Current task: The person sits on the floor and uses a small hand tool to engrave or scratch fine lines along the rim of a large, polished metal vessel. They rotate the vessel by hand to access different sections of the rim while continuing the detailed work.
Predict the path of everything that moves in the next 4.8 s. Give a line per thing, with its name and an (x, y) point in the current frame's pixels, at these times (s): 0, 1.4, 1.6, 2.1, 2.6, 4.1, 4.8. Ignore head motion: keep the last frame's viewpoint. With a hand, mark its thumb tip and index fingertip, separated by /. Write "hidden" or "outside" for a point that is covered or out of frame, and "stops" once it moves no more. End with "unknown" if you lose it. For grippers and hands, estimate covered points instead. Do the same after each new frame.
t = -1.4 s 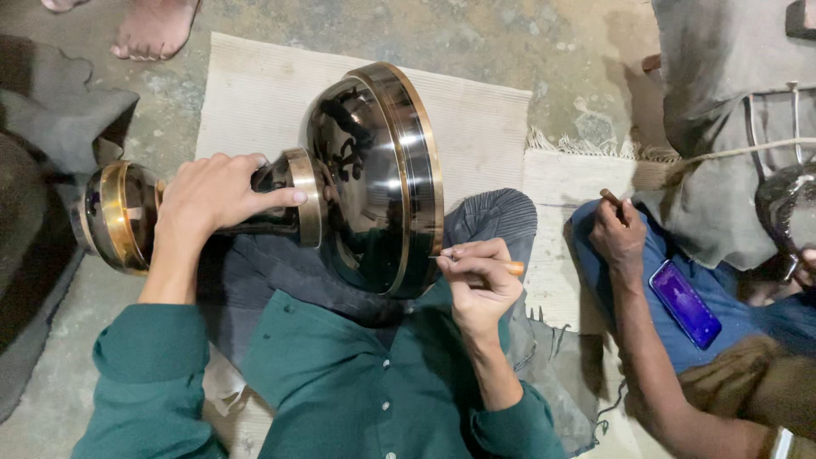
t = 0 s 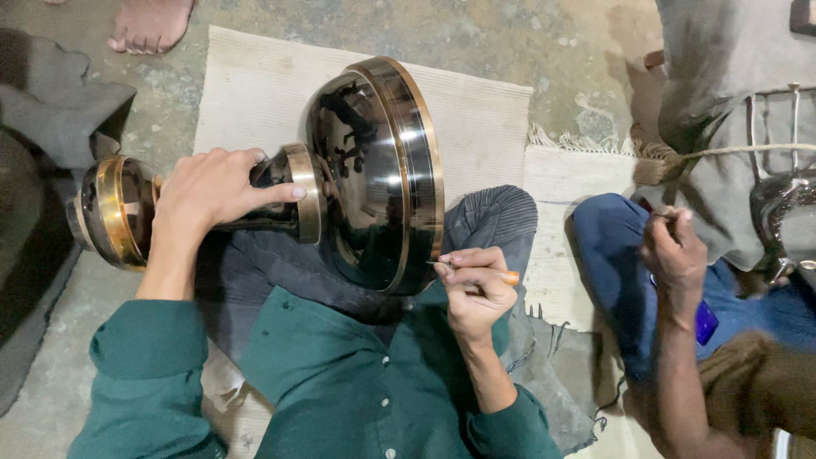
engraving tool with orange handle: (477, 270) (489, 198) (485, 170) (483, 167) (484, 168) (484, 186) (484, 194)
right hand: (438, 265)/(450, 278) (451, 203)/(459, 200) (441, 179)/(450, 171) (439, 175)/(449, 170) (437, 175)/(447, 176) (439, 186)/(450, 194) (440, 197)/(452, 205)

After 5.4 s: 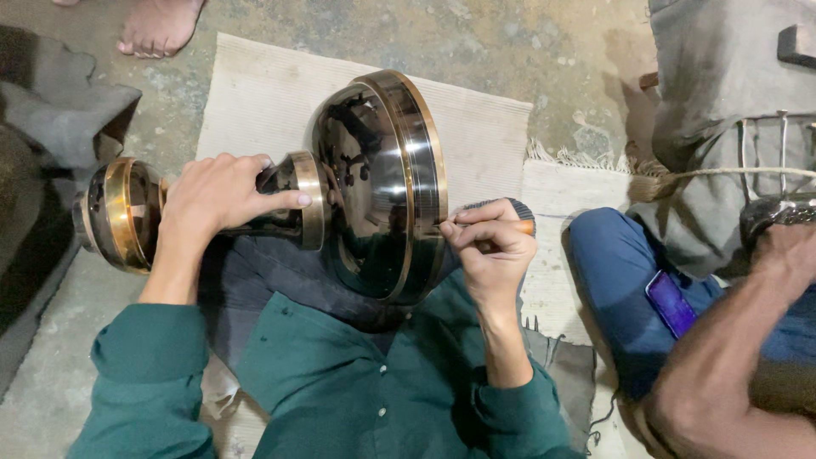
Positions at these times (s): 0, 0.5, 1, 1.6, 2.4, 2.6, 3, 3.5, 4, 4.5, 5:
engraving tool with orange handle: (488, 227) (486, 238) (483, 252) (479, 267) (475, 271) (454, 275) (469, 208) (479, 148) (474, 149) (478, 160) (477, 174)
right hand: (448, 226)/(458, 240) (447, 237)/(455, 251) (443, 249)/(454, 264) (438, 262)/(450, 280) (447, 280)/(448, 268) (421, 281)/(430, 286) (434, 208)/(437, 223) (437, 156)/(452, 118) (432, 154)/(443, 141) (435, 168)/(443, 162) (434, 181)/(444, 177)

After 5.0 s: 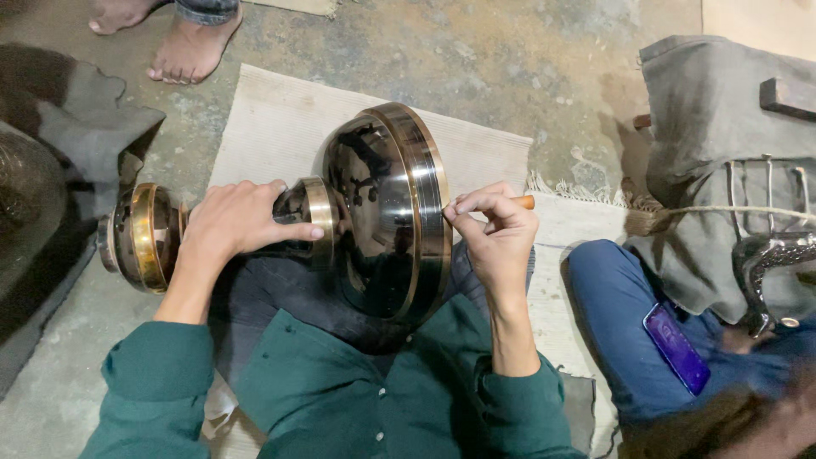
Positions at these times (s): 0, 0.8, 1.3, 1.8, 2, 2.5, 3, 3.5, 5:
engraving tool with orange handle: (490, 207) (490, 233) (490, 251) (489, 264) (488, 271) (484, 282) (479, 294) (481, 293) (491, 193)
left hand: (320, 236)/(276, 199) (319, 236)/(279, 194) (323, 235)/(276, 197) (322, 236)/(277, 196) (322, 236)/(277, 195) (322, 238)/(277, 198) (322, 236)/(276, 194) (320, 234)/(276, 194) (310, 236)/(263, 211)
right hand: (448, 211)/(458, 208) (451, 235)/(461, 240) (452, 250)/(462, 257) (451, 264)/(461, 273) (451, 269)/(461, 278) (448, 279)/(458, 290) (444, 290)/(455, 302) (445, 290)/(455, 299) (449, 200)/(461, 177)

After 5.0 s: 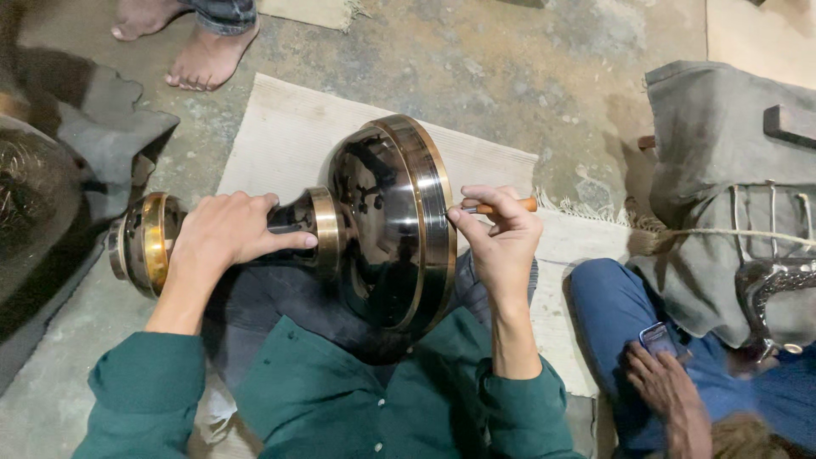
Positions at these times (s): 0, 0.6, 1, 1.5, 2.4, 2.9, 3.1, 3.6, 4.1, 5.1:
engraving tool with orange handle: (493, 208) (493, 222) (492, 237) (492, 253) (489, 277) (486, 286) (486, 291) (482, 301) (495, 298) (515, 241)
left hand: (313, 244)/(267, 216) (312, 243)/(265, 217) (313, 244)/(265, 217) (313, 245)/(266, 215) (313, 242)/(266, 217) (313, 242)/(267, 213) (314, 241)/(267, 214) (313, 240)/(265, 215) (314, 239)/(266, 216) (309, 213)/(270, 204)
right hand: (451, 213)/(464, 190) (452, 223)/(461, 220) (454, 237)/(462, 240) (453, 251)/(463, 258) (452, 274)/(461, 284) (450, 282)/(460, 294) (449, 285)/(459, 299) (447, 295)/(457, 309) (460, 305)/(464, 295) (479, 246)/(498, 208)

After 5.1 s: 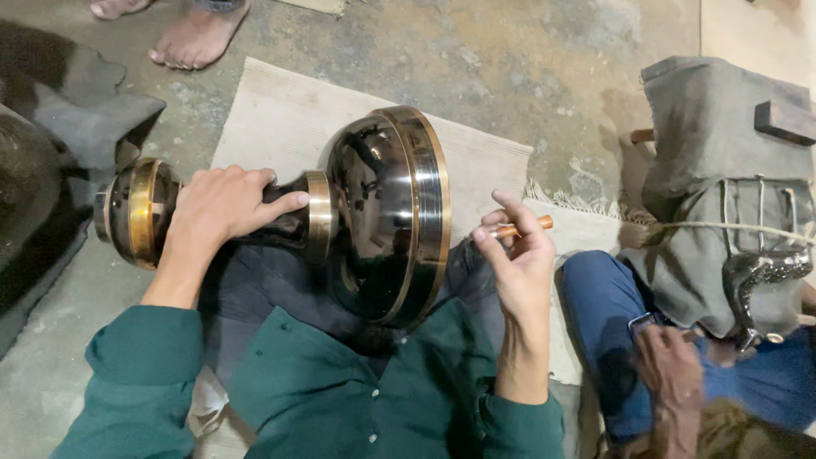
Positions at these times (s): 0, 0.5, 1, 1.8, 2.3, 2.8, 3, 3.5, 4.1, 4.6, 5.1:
engraving tool with orange handle: (511, 229) (493, 204) (496, 208) (494, 233) (490, 247) (487, 262) (486, 266) (483, 276) (478, 286) (476, 294) (451, 305)
right hand: (476, 235)/(495, 196) (452, 203)/(462, 190) (456, 207)/(464, 204) (455, 231)/(464, 234) (451, 242)/(460, 250) (448, 256)/(459, 265) (447, 260)/(457, 270) (445, 268)/(454, 280) (440, 279)/(450, 291) (439, 285)/(448, 299) (420, 315)/(426, 311)

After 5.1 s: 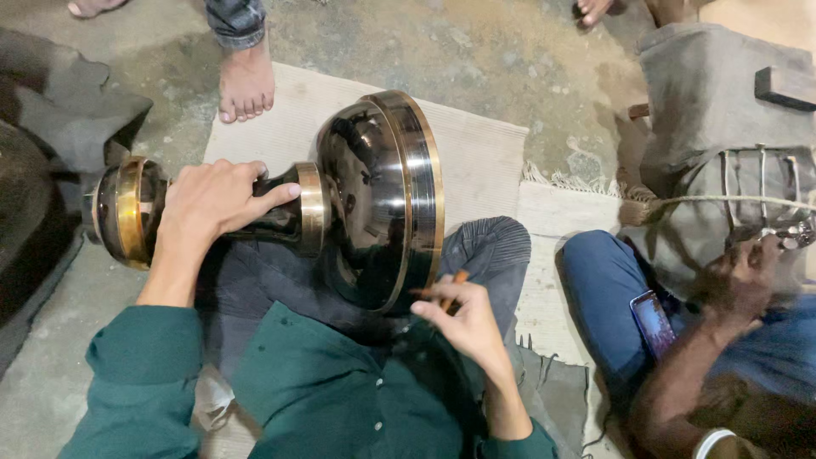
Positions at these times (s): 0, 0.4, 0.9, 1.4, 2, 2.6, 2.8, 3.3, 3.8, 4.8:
engraving tool with orange handle: (447, 295) (465, 242) (502, 188) (477, 170) (475, 176) (475, 196) (476, 202) (477, 217) (477, 233) (474, 252)
left hand: (296, 191)/(255, 185) (296, 209)/(259, 192) (301, 213)/(259, 197) (298, 213)/(256, 199) (297, 214)/(255, 203) (297, 213)/(259, 196) stops
right hand: (417, 307)/(422, 302) (436, 239)/(444, 262) (467, 201)/(482, 159) (435, 178)/(447, 154) (434, 185)/(443, 179) (437, 203)/(446, 200) (438, 207)/(448, 207) (441, 221)/(448, 223) (441, 236)/(449, 240) (439, 252)/(450, 259)

